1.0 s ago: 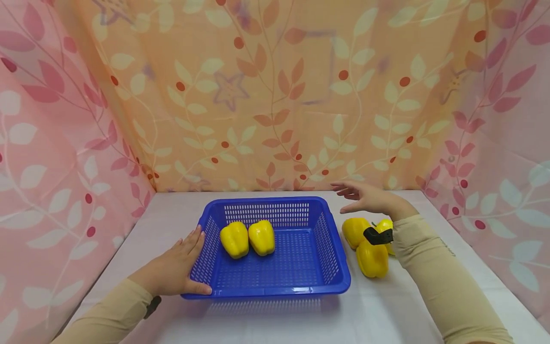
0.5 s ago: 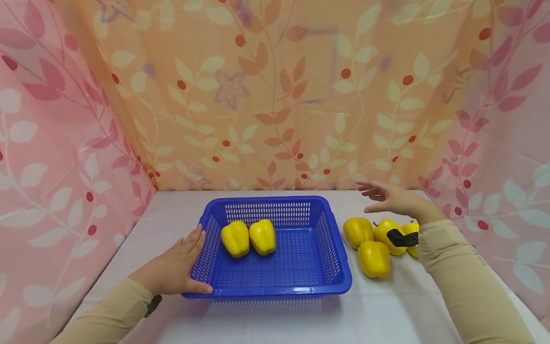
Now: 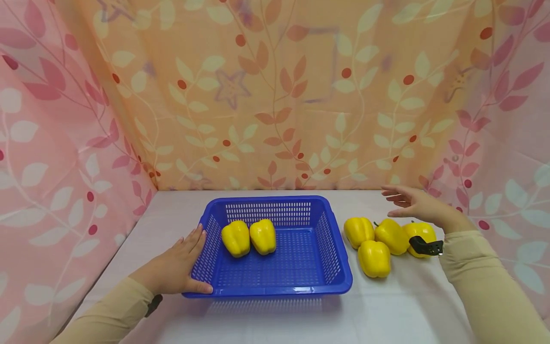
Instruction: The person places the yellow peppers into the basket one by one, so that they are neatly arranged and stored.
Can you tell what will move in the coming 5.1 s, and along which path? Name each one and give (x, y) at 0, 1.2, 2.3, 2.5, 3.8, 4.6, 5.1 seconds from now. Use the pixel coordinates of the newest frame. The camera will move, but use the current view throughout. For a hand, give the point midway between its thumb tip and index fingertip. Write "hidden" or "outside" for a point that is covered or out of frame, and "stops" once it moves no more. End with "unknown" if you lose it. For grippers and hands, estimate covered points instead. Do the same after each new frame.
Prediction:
right hand: (384, 202) (421, 221) (423, 235) (423, 235) (423, 237) (425, 237) (432, 230)

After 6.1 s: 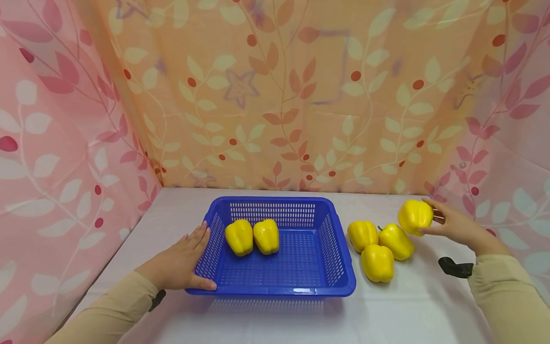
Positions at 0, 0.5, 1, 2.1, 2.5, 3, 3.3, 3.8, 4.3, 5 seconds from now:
yellow bell pepper: (415, 217) (399, 208) (382, 200) (348, 196) (337, 195) (323, 197) (315, 199) (302, 205) (293, 210) (288, 218)
right hand: (421, 215) (406, 206) (387, 198) (352, 192) (340, 192) (326, 193) (318, 196) (304, 201) (294, 207) (290, 216)

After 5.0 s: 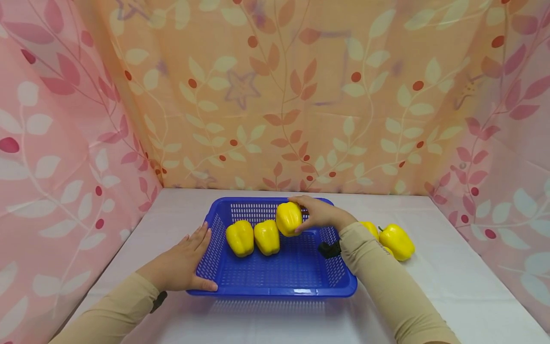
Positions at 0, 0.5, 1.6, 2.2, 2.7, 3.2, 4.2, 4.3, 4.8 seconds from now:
yellow bell pepper: (289, 219) (292, 224) (293, 233) (292, 234) stops
right hand: (290, 216) (292, 221) (293, 232) (292, 231) (292, 231) (292, 226) (305, 209) (308, 208) (322, 204)

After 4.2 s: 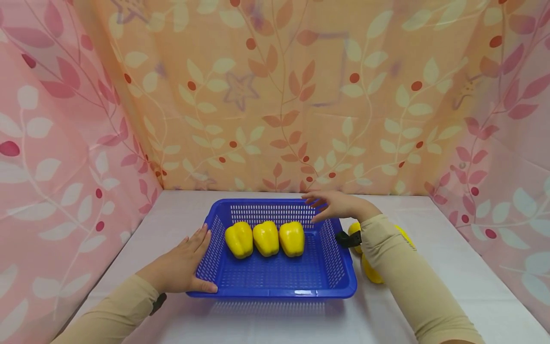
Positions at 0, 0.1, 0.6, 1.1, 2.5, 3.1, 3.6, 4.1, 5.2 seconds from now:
yellow bell pepper: (404, 237) (404, 237) (404, 237) (404, 237) (404, 237) (404, 237) (397, 244) stops
right hand: (305, 210) (307, 208) (322, 205) (341, 203) (388, 221) (391, 231) (396, 236) (402, 241) (402, 244)

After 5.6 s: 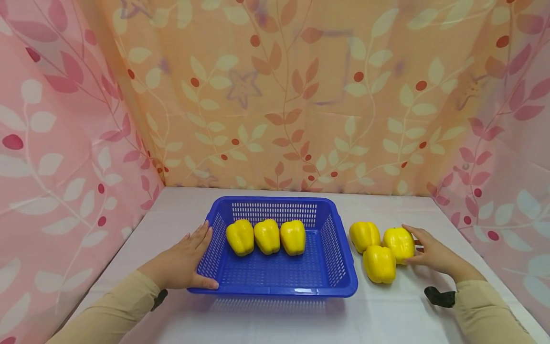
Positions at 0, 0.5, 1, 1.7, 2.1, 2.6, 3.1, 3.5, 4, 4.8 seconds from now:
yellow bell pepper: (398, 245) (398, 241) (401, 226) (391, 212) (378, 207) (358, 202) (331, 205) (311, 210) (288, 217) (263, 228)
right hand: (403, 244) (402, 240) (407, 224) (397, 211) (384, 205) (363, 199) (334, 201) (313, 207) (290, 213) (265, 225)

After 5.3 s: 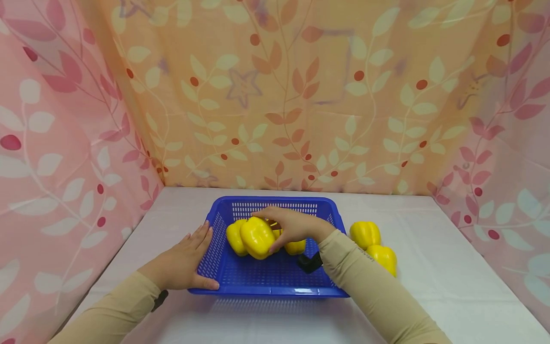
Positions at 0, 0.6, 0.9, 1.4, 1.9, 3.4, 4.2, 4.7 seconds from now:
yellow bell pepper: (257, 238) (252, 247) (251, 252) (250, 261) (251, 268) stops
right hand: (257, 235) (251, 243) (250, 249) (248, 257) (249, 266) (250, 264) (254, 249) (267, 238)

